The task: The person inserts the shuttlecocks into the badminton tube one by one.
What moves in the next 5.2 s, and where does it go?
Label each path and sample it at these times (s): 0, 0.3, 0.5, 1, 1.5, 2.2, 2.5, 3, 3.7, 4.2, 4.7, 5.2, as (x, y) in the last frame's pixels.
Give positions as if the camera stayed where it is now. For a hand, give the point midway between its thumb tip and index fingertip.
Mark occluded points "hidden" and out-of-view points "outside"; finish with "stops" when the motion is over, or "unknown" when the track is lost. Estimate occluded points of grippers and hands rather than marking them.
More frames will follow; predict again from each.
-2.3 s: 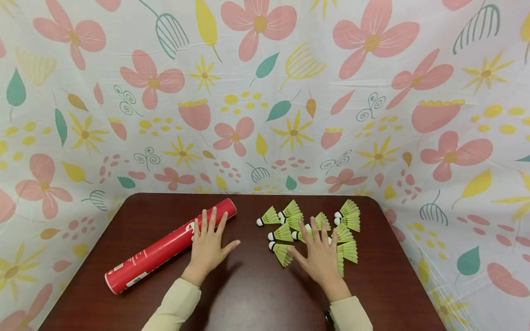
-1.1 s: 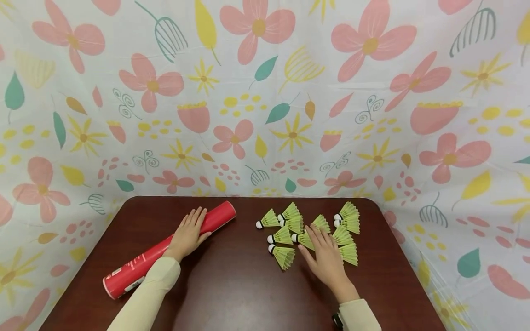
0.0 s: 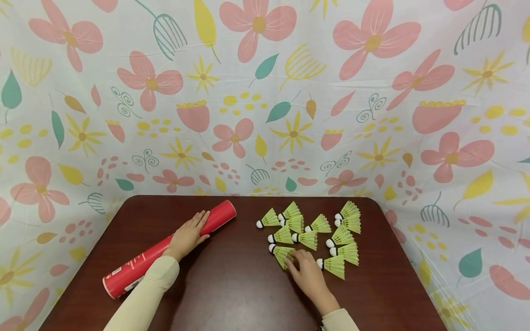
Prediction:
red badminton tube: (169, 249) (169, 250) (168, 250) (170, 251) (174, 253) (181, 263) (184, 266) (188, 264) (190, 262) (190, 261) stops
yellow shuttlecock: (281, 255) (281, 253) (281, 251) (281, 252) (286, 245) (284, 235) (280, 232) (272, 233) (266, 233) (265, 234) hidden hidden
left hand: (218, 224) (217, 226) (217, 227) (219, 230) (224, 236) (230, 248) (233, 252) (237, 253) (239, 252) (238, 252) (239, 255) (236, 250)
right hand: (294, 258) (296, 258) (297, 258) (300, 257) (305, 250) (303, 239) (300, 236) (291, 238) (279, 240) (276, 244) (275, 246) (292, 230)

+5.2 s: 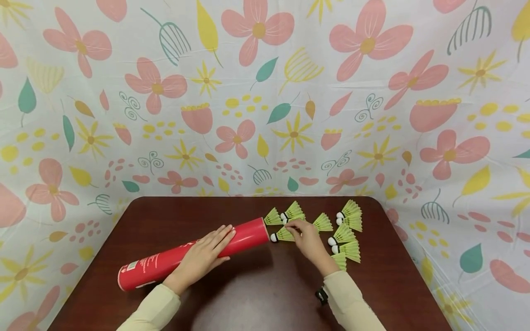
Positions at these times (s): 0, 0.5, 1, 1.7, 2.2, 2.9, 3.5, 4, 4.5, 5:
yellow shuttlecock: (283, 234) (283, 234) (282, 235) (280, 232) (279, 224) (272, 225) (266, 227) (266, 228) hidden hidden
right hand: (293, 228) (300, 223) (297, 235) (297, 235) (297, 229) (285, 233) (280, 234) (277, 234) (275, 237) (276, 239)

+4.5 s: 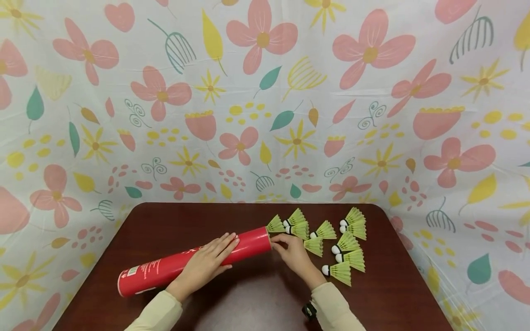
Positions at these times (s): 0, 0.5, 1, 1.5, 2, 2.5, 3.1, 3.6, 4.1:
yellow shuttlecock: (314, 246) (314, 246) (314, 246) (314, 246) (312, 246) (307, 241) (294, 232) (284, 233) (279, 236)
right hand: (278, 244) (279, 246) (301, 235) (328, 242) (327, 247) (325, 243) (311, 237) (301, 238) (292, 241)

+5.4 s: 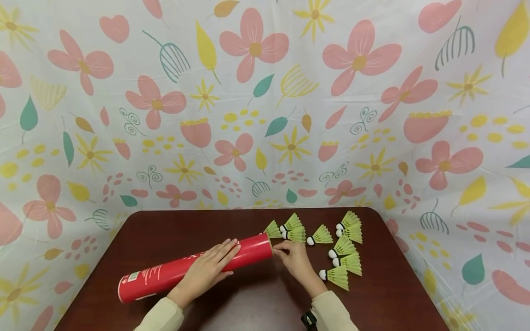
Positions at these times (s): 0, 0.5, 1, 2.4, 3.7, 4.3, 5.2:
yellow shuttlecock: (336, 276) (336, 276) (336, 276) (333, 271) (290, 240) (277, 242) (272, 241)
right hand: (280, 250) (286, 250) (317, 249) (348, 282) (308, 249) (295, 249) (283, 250)

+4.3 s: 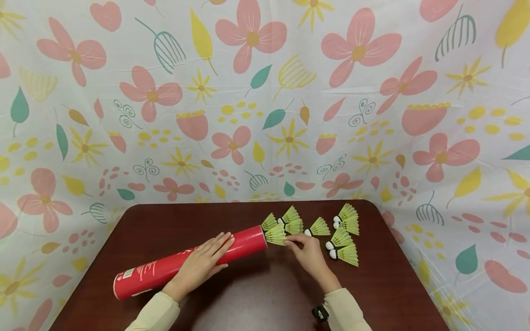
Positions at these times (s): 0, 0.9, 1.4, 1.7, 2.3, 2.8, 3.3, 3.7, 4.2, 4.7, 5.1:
right hand: (292, 242) (281, 243) (279, 244) (276, 244) (273, 246) (278, 239) (285, 222) (282, 223) (281, 230) (281, 230) (282, 226)

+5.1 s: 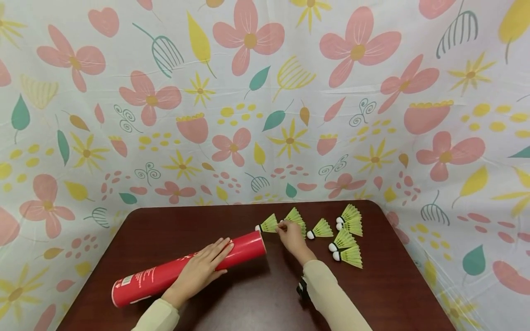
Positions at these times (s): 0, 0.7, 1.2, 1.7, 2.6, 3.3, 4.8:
yellow shuttlecock: (267, 224) (272, 222) (275, 228) (268, 234) (264, 239) hidden hidden
right hand: (284, 228) (290, 224) (293, 232) (285, 239) (276, 245) (275, 246) (306, 233)

